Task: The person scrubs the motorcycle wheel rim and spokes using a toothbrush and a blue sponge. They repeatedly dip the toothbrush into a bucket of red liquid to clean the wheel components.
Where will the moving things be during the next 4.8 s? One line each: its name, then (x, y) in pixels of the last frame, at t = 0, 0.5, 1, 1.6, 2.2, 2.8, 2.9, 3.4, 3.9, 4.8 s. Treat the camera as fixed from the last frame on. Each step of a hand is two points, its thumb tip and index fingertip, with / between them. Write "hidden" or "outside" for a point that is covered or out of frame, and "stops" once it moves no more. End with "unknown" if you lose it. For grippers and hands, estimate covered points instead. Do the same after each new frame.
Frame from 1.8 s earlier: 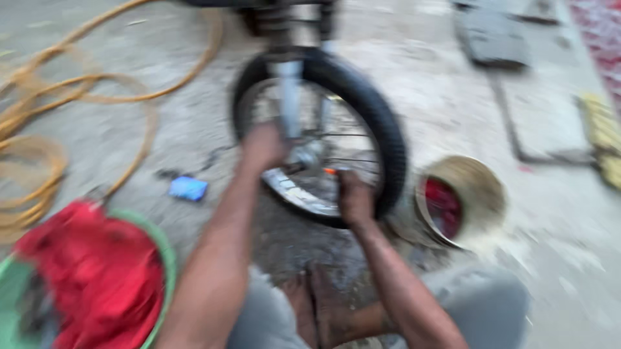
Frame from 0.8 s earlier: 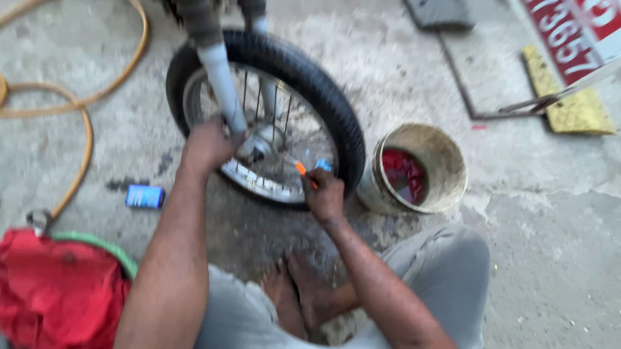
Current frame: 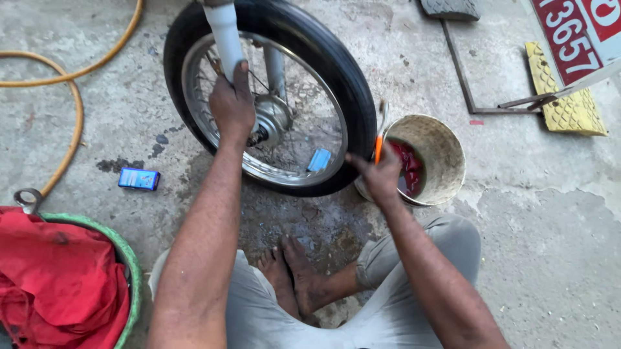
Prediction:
orange and white toothbrush: (378, 142) (382, 126) (412, 123) (393, 171) (378, 210) (368, 215) (367, 216) (358, 220) (335, 155) (306, 130)
spoked motorcycle front wheel: (270, 97) (272, 98) (277, 103) (293, 101) (284, 98) (292, 96) (284, 94) (273, 94) (281, 96) (279, 94)
left hand: (244, 64)/(242, 80) (245, 67)/(245, 90) (256, 69)/(250, 95) (271, 72)/(255, 88) (264, 77)/(245, 84) (261, 79)/(253, 79) (261, 78)/(248, 77) (258, 85)/(237, 86) (261, 99)/(245, 91) (266, 91)/(247, 90)
right hand: (347, 154)/(359, 136) (356, 131)/(370, 118) (415, 121)/(410, 128) (390, 159)/(394, 166) (362, 172)/(358, 172) (330, 166)/(330, 159) (332, 169)/(333, 163) (364, 218)/(358, 216) (339, 167)/(339, 152) (312, 137)/(313, 129)

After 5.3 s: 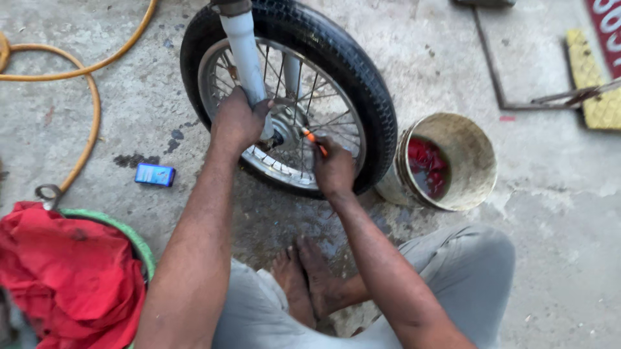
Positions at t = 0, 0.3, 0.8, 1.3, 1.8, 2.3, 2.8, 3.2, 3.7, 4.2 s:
orange and white toothbrush: (310, 136) (304, 132) (328, 147) (311, 131) (349, 180) (351, 145) (331, 171) (319, 149) (318, 141) (305, 127)
right hand: (315, 145)/(318, 138) (318, 150)/(319, 147) (326, 148)/(328, 138) (320, 147)/(322, 139) (342, 182)/(337, 179) (342, 147)/(340, 141) (336, 179)/(336, 173) (322, 164)/(325, 159) (322, 155)/(327, 149) (312, 144)/(315, 141)

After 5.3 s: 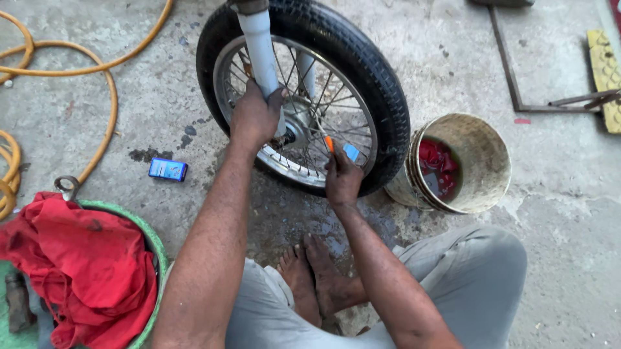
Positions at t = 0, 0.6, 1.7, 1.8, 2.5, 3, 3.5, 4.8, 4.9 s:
orange and white toothbrush: (328, 142) (324, 138) (314, 133) (316, 132) (323, 134) (316, 116) (340, 163) (316, 125) (333, 131)
right hand: (333, 161)/(336, 147) (328, 155)/(331, 141) (325, 149)/(325, 142) (326, 152)/(325, 144) (328, 151)/(328, 141) (328, 131)/(328, 123) (346, 179)/(349, 169) (325, 138)/(324, 125) (330, 135)/(328, 121)

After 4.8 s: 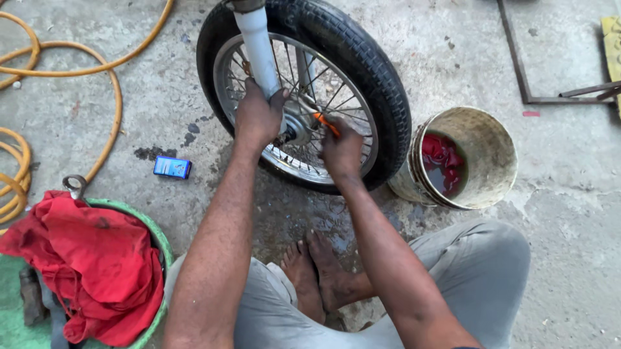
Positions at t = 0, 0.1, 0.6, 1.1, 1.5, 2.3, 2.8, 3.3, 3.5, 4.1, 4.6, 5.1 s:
orange and white toothbrush: (319, 117) (337, 123) (317, 116) (326, 125) (323, 141) (318, 120) (353, 125) (344, 176) (323, 147) (343, 159) (336, 131) (321, 119)
left hand: (286, 90)/(260, 82) (284, 88)/(258, 82) (284, 86)/(253, 75) (281, 86)/(252, 79) (284, 89)/(253, 79) (282, 87)/(254, 80) (283, 83)/(252, 78) (281, 84)/(251, 75) (283, 84)/(253, 75) (282, 82)/(249, 73) (280, 87)/(256, 79) (283, 91)/(257, 80)
right hand: (329, 130)/(328, 117) (333, 128)/(332, 113) (331, 133)/(331, 116) (323, 132)/(322, 114) (326, 141)/(323, 126) (324, 127)/(322, 114) (349, 144)/(352, 139) (348, 170)/(352, 167) (334, 160)/(335, 153) (349, 174)/(352, 173) (332, 136)/(333, 125) (328, 142)/(326, 136)

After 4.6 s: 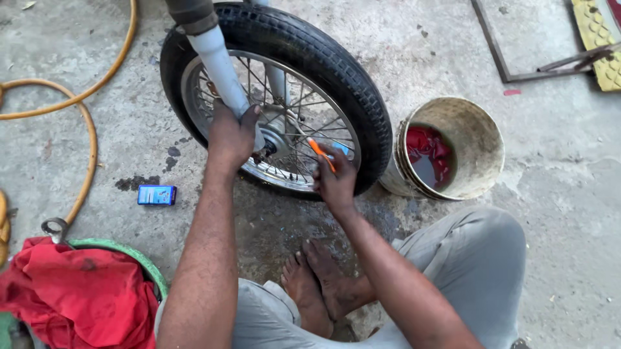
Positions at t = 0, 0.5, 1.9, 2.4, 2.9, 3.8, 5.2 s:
orange and white toothbrush: (313, 144) (297, 135) (291, 138) (308, 147) (309, 139) (313, 185) (297, 152)
spoked motorcycle front wheel: (277, 107) (281, 118) (272, 111) (268, 110) (273, 113) (273, 115) (279, 117)
right hand: (309, 151)/(310, 140) (306, 157)/(304, 150) (308, 156)/(308, 148) (316, 156)/(314, 146) (315, 134)/(308, 125) (312, 194)/(308, 196) (301, 168)/(303, 166)

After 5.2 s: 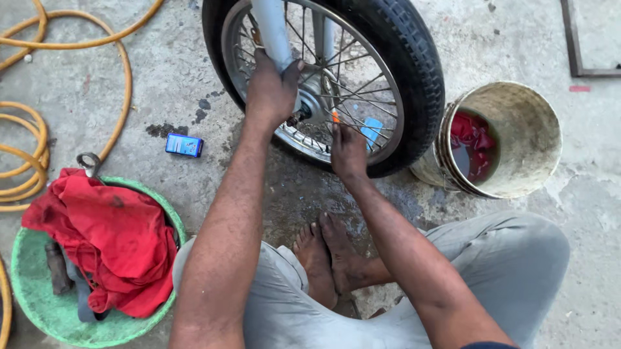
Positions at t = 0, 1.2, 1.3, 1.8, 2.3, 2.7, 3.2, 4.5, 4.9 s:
orange and white toothbrush: (335, 116) (339, 134) (336, 116) (434, 141) (396, 111) (475, 135) (468, 156) (341, 169) (348, 166)
spoked motorcycle front wheel: (322, 74) (316, 72) (320, 69) (344, 79) (328, 104) (288, 109) (278, 90) (310, 108) (318, 103)
left hand: (297, 66)/(271, 57) (296, 64)/(273, 55) (298, 68)/(276, 63) (320, 60)/(296, 54) (302, 95)/(277, 73) (261, 111)/(224, 97) (274, 104)/(227, 83) (324, 97)/(279, 76) (327, 109)/(278, 85)
right hand: (338, 134)/(339, 133) (337, 135)/(339, 125) (337, 135)/(338, 130) (428, 147)/(429, 149) (407, 126)/(401, 110) (477, 149)/(479, 149) (475, 157)/(475, 154) (352, 164)/(348, 160) (350, 177)/(353, 175)

